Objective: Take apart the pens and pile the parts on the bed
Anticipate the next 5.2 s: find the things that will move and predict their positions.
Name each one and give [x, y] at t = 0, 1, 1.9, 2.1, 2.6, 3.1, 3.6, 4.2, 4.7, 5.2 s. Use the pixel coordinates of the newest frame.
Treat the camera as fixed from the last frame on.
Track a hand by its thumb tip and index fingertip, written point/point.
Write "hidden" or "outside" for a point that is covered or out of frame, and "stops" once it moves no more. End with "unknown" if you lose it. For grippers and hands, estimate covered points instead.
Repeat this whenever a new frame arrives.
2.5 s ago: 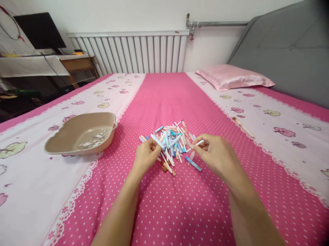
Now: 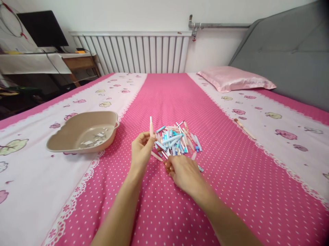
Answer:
translucent pink pen barrel: [152, 131] [174, 143] [181, 147] [182, 146] [182, 146] [181, 146] [181, 146] [182, 147] stops
white pen refill: [151, 122] [179, 135] [187, 140] [187, 139] hidden hidden hidden hidden hidden hidden
peach pen top with brown end: [170, 167] [197, 126] [197, 125] [195, 127] [194, 127] [192, 129] [190, 130] stops
left hand: [156, 135]/[156, 135] [177, 148]/[176, 146] [183, 153]/[184, 151] [183, 153]/[183, 150] [183, 152]/[184, 150] [183, 152]/[183, 150] [183, 152]/[184, 150] [184, 153]/[184, 150] [182, 151]/[186, 155] [183, 151]/[190, 154]
right hand: [172, 168]/[170, 170] [195, 132]/[200, 118] [196, 131]/[203, 116] [193, 133]/[200, 117] [192, 134]/[198, 118] [191, 134]/[198, 119] [187, 135]/[194, 122] [187, 136]/[192, 124] [189, 135]/[185, 123] [189, 136]/[185, 126]

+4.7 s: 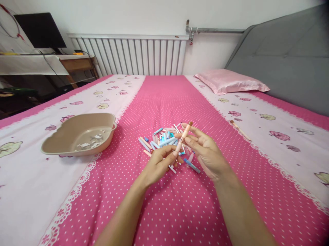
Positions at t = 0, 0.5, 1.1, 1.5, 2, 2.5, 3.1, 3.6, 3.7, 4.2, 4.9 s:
translucent pink pen barrel: [177, 150] [178, 151] [176, 159] [178, 158] [180, 162] [178, 160] [178, 160] [180, 162] [180, 162] [179, 161] [178, 158]
peach pen top with brown end: [186, 131] [186, 132] [186, 133] [185, 133] [185, 134] [183, 134] [183, 134] [185, 135] [185, 135] [182, 134] [180, 136]
left hand: [179, 152]/[182, 157] [179, 153]/[187, 156] [178, 154]/[188, 156] [179, 155]/[189, 157] [184, 160]/[184, 161] [182, 156]/[184, 160] [181, 157]/[184, 161] [184, 159]/[184, 163] [185, 161]/[184, 163] [182, 157]/[185, 163] [186, 159]/[180, 163]
right hand: [185, 137]/[182, 125] [185, 138]/[181, 128] [186, 138]/[180, 129] [185, 138]/[180, 131] [181, 144]/[181, 131] [186, 140]/[180, 128] [186, 136]/[179, 130] [181, 145]/[180, 132] [181, 145]/[179, 133] [182, 143]/[176, 132] [179, 145]/[177, 133]

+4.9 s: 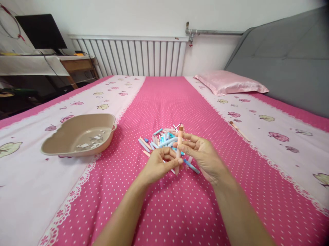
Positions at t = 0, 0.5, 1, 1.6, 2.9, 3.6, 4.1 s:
translucent pink pen barrel: [178, 159] [162, 141] [147, 139] [150, 143] [177, 143] [166, 145] [175, 138]
peach pen top with brown end: [180, 137] [152, 122] [138, 121] [154, 134] [163, 143] [158, 126] [168, 120]
small brown pen cap: hidden [166, 168] [166, 168] [164, 170] hidden [154, 117] [165, 111]
left hand: [185, 160]/[180, 164] [164, 140]/[164, 141] [151, 136]/[146, 132] [156, 140]/[156, 138] [161, 145]/[165, 141] [171, 145]/[167, 140] [172, 145]/[167, 137]
right hand: [179, 146]/[177, 134] [165, 154]/[165, 152] [180, 157]/[174, 156] [166, 170]/[162, 170] [184, 144]/[179, 138] [169, 158]/[167, 148] [177, 146]/[176, 146]

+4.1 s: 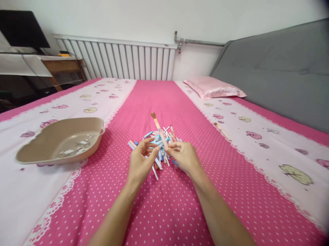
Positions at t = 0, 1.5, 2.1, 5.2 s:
translucent pink pen barrel: [164, 141] [222, 134] stops
peach pen top with brown end: [157, 124] [216, 126] stops
small brown pen cap: [153, 115] [213, 123] stops
right hand: [165, 149]/[165, 149] [224, 137]/[225, 137] [225, 136]/[226, 137] unknown

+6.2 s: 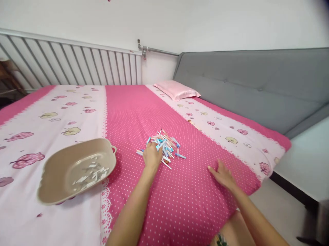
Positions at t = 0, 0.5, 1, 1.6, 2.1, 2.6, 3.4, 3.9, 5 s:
translucent blue pen barrel: [161, 145] [161, 143] [165, 148] [158, 148] [159, 147] [164, 152] [164, 150] [164, 150] [170, 154]
white pen refill: hidden hidden hidden hidden hidden hidden [171, 152] [171, 147] [182, 151]
left hand: [161, 147]/[158, 145] [158, 147]/[158, 146] [164, 148]/[164, 146] [157, 147]/[155, 147] [154, 145]/[154, 144] [167, 150]/[161, 148] [164, 149]/[165, 148] [165, 149]/[164, 149] [170, 154]/[172, 152]
right hand: [207, 165]/[215, 160] [207, 164]/[214, 162] [209, 161]/[216, 160] [178, 133]/[181, 131] [177, 137]/[177, 136] [171, 150]/[170, 145] [171, 152]/[172, 151] [173, 149]/[172, 149] [189, 146]/[186, 150]

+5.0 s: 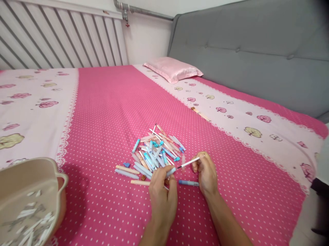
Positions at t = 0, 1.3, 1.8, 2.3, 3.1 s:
translucent blue pen barrel: [171, 172] [174, 175] [175, 170] [169, 168] [161, 162]
white pen refill: [189, 163] [185, 166] [179, 164] [172, 160] [163, 156]
left hand: [171, 175]/[174, 169] [175, 178]/[180, 168] [174, 175]/[178, 166] [170, 174]/[170, 164] [160, 170]/[162, 161]
right hand: [201, 154]/[197, 161] [196, 157]/[190, 147] [196, 157]/[188, 152] [189, 157]/[187, 154] [186, 158]/[185, 156]

